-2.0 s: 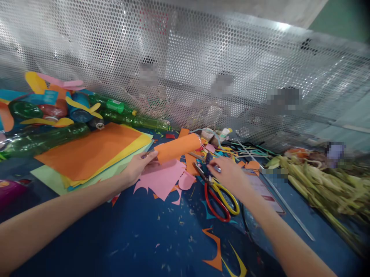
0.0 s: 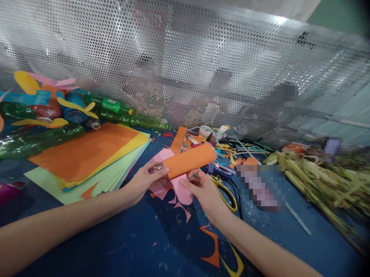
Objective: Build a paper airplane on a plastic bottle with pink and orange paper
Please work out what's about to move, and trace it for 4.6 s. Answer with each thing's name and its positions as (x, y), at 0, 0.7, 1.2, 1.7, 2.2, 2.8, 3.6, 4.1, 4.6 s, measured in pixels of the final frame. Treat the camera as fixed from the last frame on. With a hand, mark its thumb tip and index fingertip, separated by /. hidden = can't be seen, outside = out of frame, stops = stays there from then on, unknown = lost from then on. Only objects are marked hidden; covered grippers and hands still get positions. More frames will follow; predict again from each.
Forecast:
plastic bottle wrapped in orange paper: (186, 162) (185, 162) (185, 161) (187, 160) (187, 162) (189, 164) (167, 158) (159, 147) (159, 146)
rounded pink paper wing: (183, 190) (184, 190) (184, 191) (182, 189) (180, 191) (180, 193) (145, 175) (143, 159) (144, 159)
cut pink paper sheet: (160, 189) (160, 189) (160, 189) (160, 189) (160, 189) (160, 189) (160, 189) (160, 189) (163, 175)
left hand: (169, 169)/(165, 163) (173, 172)/(168, 167) (172, 179)/(166, 166) (171, 179)/(164, 158) (171, 181)/(165, 162) (172, 180)/(166, 159) (146, 155)/(151, 141) (142, 149)/(140, 132) (161, 170)/(164, 169)
right hand: (181, 180)/(191, 180) (181, 180)/(193, 180) (181, 181)/(191, 181) (181, 179)/(178, 182) (181, 181)/(180, 186) (179, 183)/(179, 189) (202, 162)/(206, 163) (194, 170)/(194, 169) (168, 218)/(157, 205)

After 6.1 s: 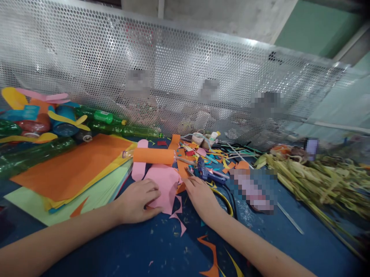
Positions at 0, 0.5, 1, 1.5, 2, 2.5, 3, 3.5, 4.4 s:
long orange paper strip: (183, 168) (182, 170) (176, 180) (165, 219) (167, 216) (173, 226) (182, 250) stops
cut pink paper sheet: (163, 185) (163, 186) (160, 183) (156, 179) (161, 177) (158, 179) (158, 181) (156, 188) (156, 188)
left hand: (162, 208)/(159, 200) (161, 205)/(160, 199) (158, 202)/(164, 193) (157, 203)/(166, 196) (159, 199)/(165, 185) (155, 206)/(169, 200) (162, 218)/(171, 207) (168, 255)/(183, 231) (168, 252)/(183, 232)
right hand: (190, 187)/(182, 181) (191, 182)/(186, 178) (181, 202)/(175, 202) (163, 260)/(163, 256) (167, 220)/(166, 208) (174, 208)/(174, 213) (214, 172)/(213, 171) (217, 179)/(210, 170) (213, 175)/(208, 166)

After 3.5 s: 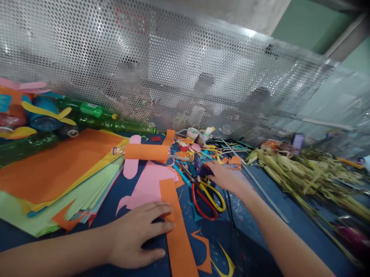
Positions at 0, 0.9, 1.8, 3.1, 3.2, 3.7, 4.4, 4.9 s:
cut pink paper sheet: (149, 185) (149, 185) (149, 185) (149, 185) (149, 185) (151, 183) (145, 194) (148, 188)
wooden pencil: (182, 158) (182, 158) (179, 156) (187, 202) (187, 204) (187, 205) (186, 208) (188, 204)
left hand: (161, 254)/(177, 229) (161, 250)/(177, 229) (164, 254)/(176, 231) (165, 236)/(168, 219) (164, 236)/(167, 219) (161, 212)/(160, 217) (158, 214)/(164, 218) (161, 223)/(169, 219)
right hand: (211, 175)/(204, 165) (207, 170)/(203, 161) (179, 158)/(179, 156) (178, 197)/(180, 198) (177, 198)/(179, 198) (178, 199)/(179, 199) (176, 200)/(177, 200) (177, 198)/(178, 196)

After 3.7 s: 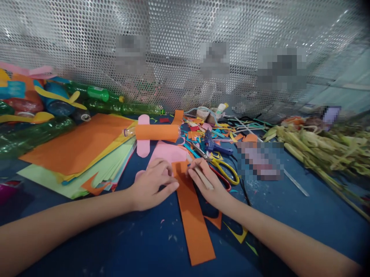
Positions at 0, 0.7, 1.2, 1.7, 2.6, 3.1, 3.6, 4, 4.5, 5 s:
long orange paper strip: (191, 209) (191, 209) (191, 209) (191, 209) (191, 209) (191, 209) (182, 214) (182, 216) (183, 202) (181, 184)
cut pink paper sheet: (164, 157) (159, 163) (161, 158) (158, 159) (164, 154) (155, 157) stops
wooden pencil: (201, 175) (199, 177) (202, 175) (203, 178) (200, 181) (193, 159) stops
left hand: (175, 181)/(175, 186) (172, 181)/(178, 186) (176, 189)/(184, 188) (176, 195)/(181, 193) (176, 184)/(177, 164) (176, 184)/(178, 167) (176, 184)/(178, 162) (177, 186)/(175, 162) (176, 178)/(179, 181) (174, 171)/(178, 172)
right hand: (191, 170)/(192, 170) (189, 172)/(190, 171) (190, 170)/(191, 168) (190, 174)/(193, 172) (192, 178)/(187, 174) (205, 169)/(190, 159) (186, 179)/(184, 164) (186, 180)/(181, 170) (191, 178)/(186, 164) (190, 183)/(183, 182)

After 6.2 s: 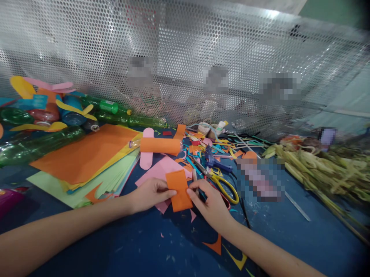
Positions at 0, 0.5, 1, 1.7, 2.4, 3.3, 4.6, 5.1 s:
long orange paper strip: (179, 190) (179, 195) (179, 198) (178, 192) (175, 182) (173, 185) (175, 181) (178, 177)
left hand: (179, 193)/(180, 199) (179, 195)/(179, 204) (179, 198)/(178, 208) (178, 191)/(178, 199) (175, 183)/(173, 193) (180, 211)/(183, 200) (178, 204)/(183, 202) (177, 197)/(183, 191)
right hand: (190, 190)/(190, 193) (189, 191)/(189, 192) (190, 190)/(190, 195) (188, 194)/(190, 196) (186, 195)/(193, 204) (184, 198)/(187, 206) (184, 197)/(191, 205) (186, 193)/(192, 201)

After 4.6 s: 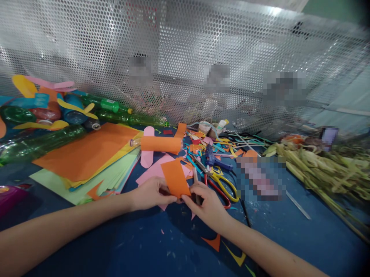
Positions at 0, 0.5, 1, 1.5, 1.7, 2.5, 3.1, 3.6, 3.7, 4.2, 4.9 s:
long orange paper strip: (176, 178) (179, 174) (182, 171) (180, 171) (180, 172) (179, 173) (176, 177) stops
left hand: (178, 201)/(183, 199) (178, 195)/(183, 188) (178, 190)/(182, 184) (177, 193)/(183, 185) (178, 194)/(182, 187) (177, 192)/(184, 186) (171, 178)/(174, 187) (175, 180)/(175, 188) (174, 179)/(175, 188) (174, 176)/(174, 186) (178, 199)/(184, 187)
right hand: (184, 195)/(191, 203) (186, 191)/(192, 198) (189, 187)/(190, 194) (190, 187)/(191, 195) (189, 188)/(190, 196) (188, 188)/(190, 195) (187, 192)/(188, 199) (187, 193)/(189, 199) (187, 192)/(189, 200) (190, 188)/(192, 196) (183, 194)/(188, 196)

